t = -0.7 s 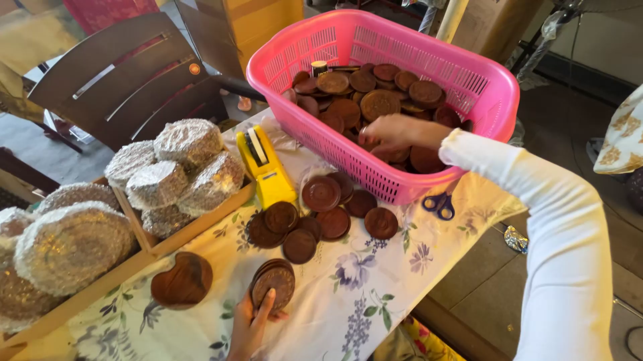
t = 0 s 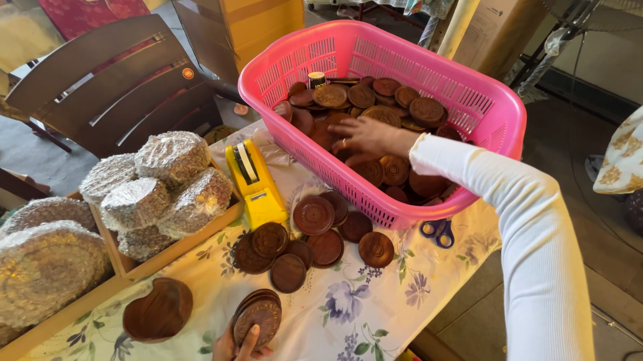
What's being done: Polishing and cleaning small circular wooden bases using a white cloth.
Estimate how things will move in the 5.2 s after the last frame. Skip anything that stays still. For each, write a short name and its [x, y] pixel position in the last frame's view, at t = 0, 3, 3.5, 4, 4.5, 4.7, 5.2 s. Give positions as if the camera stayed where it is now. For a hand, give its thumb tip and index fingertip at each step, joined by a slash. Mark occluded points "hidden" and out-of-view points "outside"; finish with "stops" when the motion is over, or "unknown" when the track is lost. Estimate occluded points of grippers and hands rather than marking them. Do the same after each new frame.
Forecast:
right hand: [355, 166]/[329, 149] [378, 90]/[374, 83] [352, 128]/[344, 110] [329, 175]/[318, 161] [344, 151]/[342, 148] [375, 121]/[364, 115] [401, 109]/[396, 93]

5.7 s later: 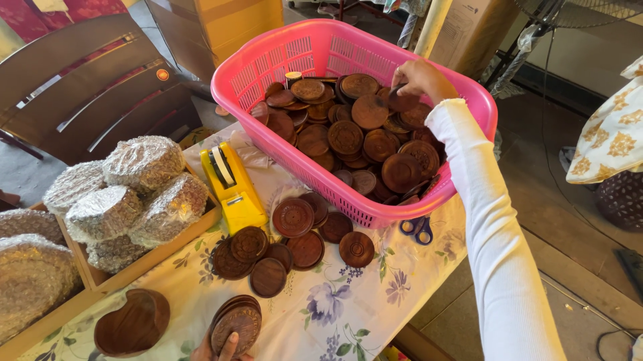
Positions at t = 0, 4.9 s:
right hand: [399, 96]/[394, 87] [346, 74]/[346, 72]

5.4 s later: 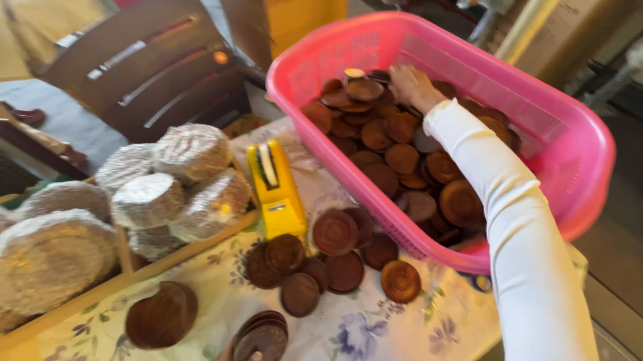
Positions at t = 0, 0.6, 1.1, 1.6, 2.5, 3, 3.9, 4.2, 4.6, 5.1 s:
small stack of round wooden bases: hidden [280, 360] outside outside [258, 338] [254, 317] outside outside outside outside
dark round wooden base: hidden hidden hidden hidden hidden [411, 89] [254, 310] [226, 299] [235, 310] [255, 304]
glossy rimmed round wooden base: hidden [409, 60] [322, 221] [335, 178] [415, 91] [415, 95] [413, 107] stops
right hand: [390, 88]/[393, 75] [416, 53]/[416, 47] [333, 214]/[322, 204] [357, 167]/[358, 156] [431, 120]/[442, 101] [416, 100]/[427, 82] [246, 334]/[246, 300] [276, 279]/[283, 255] outside/[294, 360] [352, 340]/[328, 331]

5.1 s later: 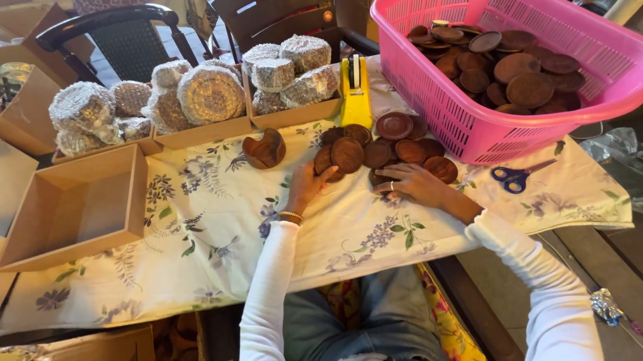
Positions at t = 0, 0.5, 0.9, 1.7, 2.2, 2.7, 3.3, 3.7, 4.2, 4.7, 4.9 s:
small stack of round wooden bases: [384, 179] [373, 171] stops
dark round wooden base: [328, 162] [329, 157] [314, 148] [274, 147] [276, 144] [277, 143] [278, 140] [289, 146] [288, 164] [278, 159] [288, 159]
plain reddish round wooden base: [347, 154] [330, 155] stops
white polishing cloth: hidden hidden [394, 93] [281, 141] [289, 142] [294, 137] [275, 152] [297, 132] [278, 144] [280, 146] [289, 137]
left hand: [336, 168]/[327, 168] [333, 156]/[324, 161] [314, 148]/[307, 150] [275, 147]/[273, 139] [275, 150]/[274, 142] [286, 154]/[278, 141] [273, 152]/[281, 143] [274, 150]/[286, 137] [259, 152]/[281, 134] [293, 166]/[284, 146] [298, 169]/[288, 143]
right hand: [389, 201]/[374, 190] [403, 108]/[408, 86] [398, 82]/[403, 77] [300, 143]/[301, 126] [292, 151]/[292, 133] [295, 143]/[298, 124] [287, 173]/[278, 143] [304, 142]/[299, 127] [294, 155]/[289, 146] [293, 159]/[282, 148] [292, 155]/[285, 141]

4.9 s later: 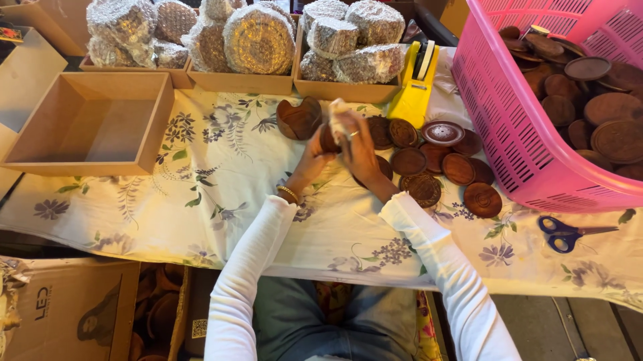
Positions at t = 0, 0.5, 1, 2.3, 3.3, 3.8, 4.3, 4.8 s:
white polishing cloth: [339, 116] [342, 113] [342, 114] [337, 114] [339, 119] [345, 113] [327, 125] [351, 129]
left hand: [336, 152]/[335, 122] [332, 145]/[330, 127] [336, 149]/[332, 131] [334, 143]/[326, 132] [332, 138]/[328, 121] [336, 141]/[331, 133] [329, 144]/[330, 135] [339, 142]/[331, 135]
right hand: [336, 137]/[333, 120] [348, 133]/[340, 108] [346, 128]/[347, 108] [347, 137]/[336, 110] [341, 134]/[347, 112] [347, 126]/[347, 108] [336, 147]/[322, 122] [352, 125]/[351, 114]

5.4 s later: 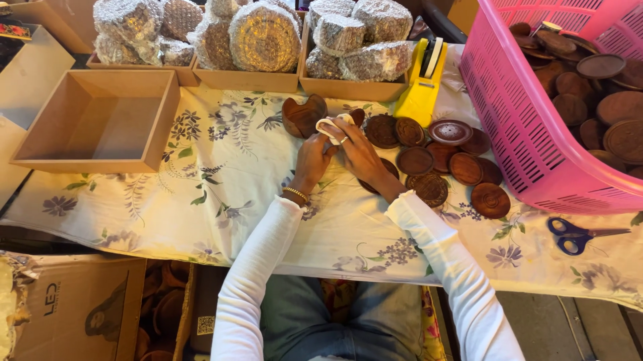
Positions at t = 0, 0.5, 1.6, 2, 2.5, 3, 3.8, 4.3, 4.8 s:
white polishing cloth: [332, 127] [358, 120] [332, 126] [358, 124] [350, 125] [328, 133] [345, 129] stops
right hand: [339, 149]/[324, 125] [358, 123]/[361, 106] [343, 147]/[327, 122] [355, 126]/[357, 110] [347, 134]/[348, 111] [340, 149]/[321, 127] [347, 131]/[344, 115] [349, 132]/[348, 110] [350, 131]/[349, 110]

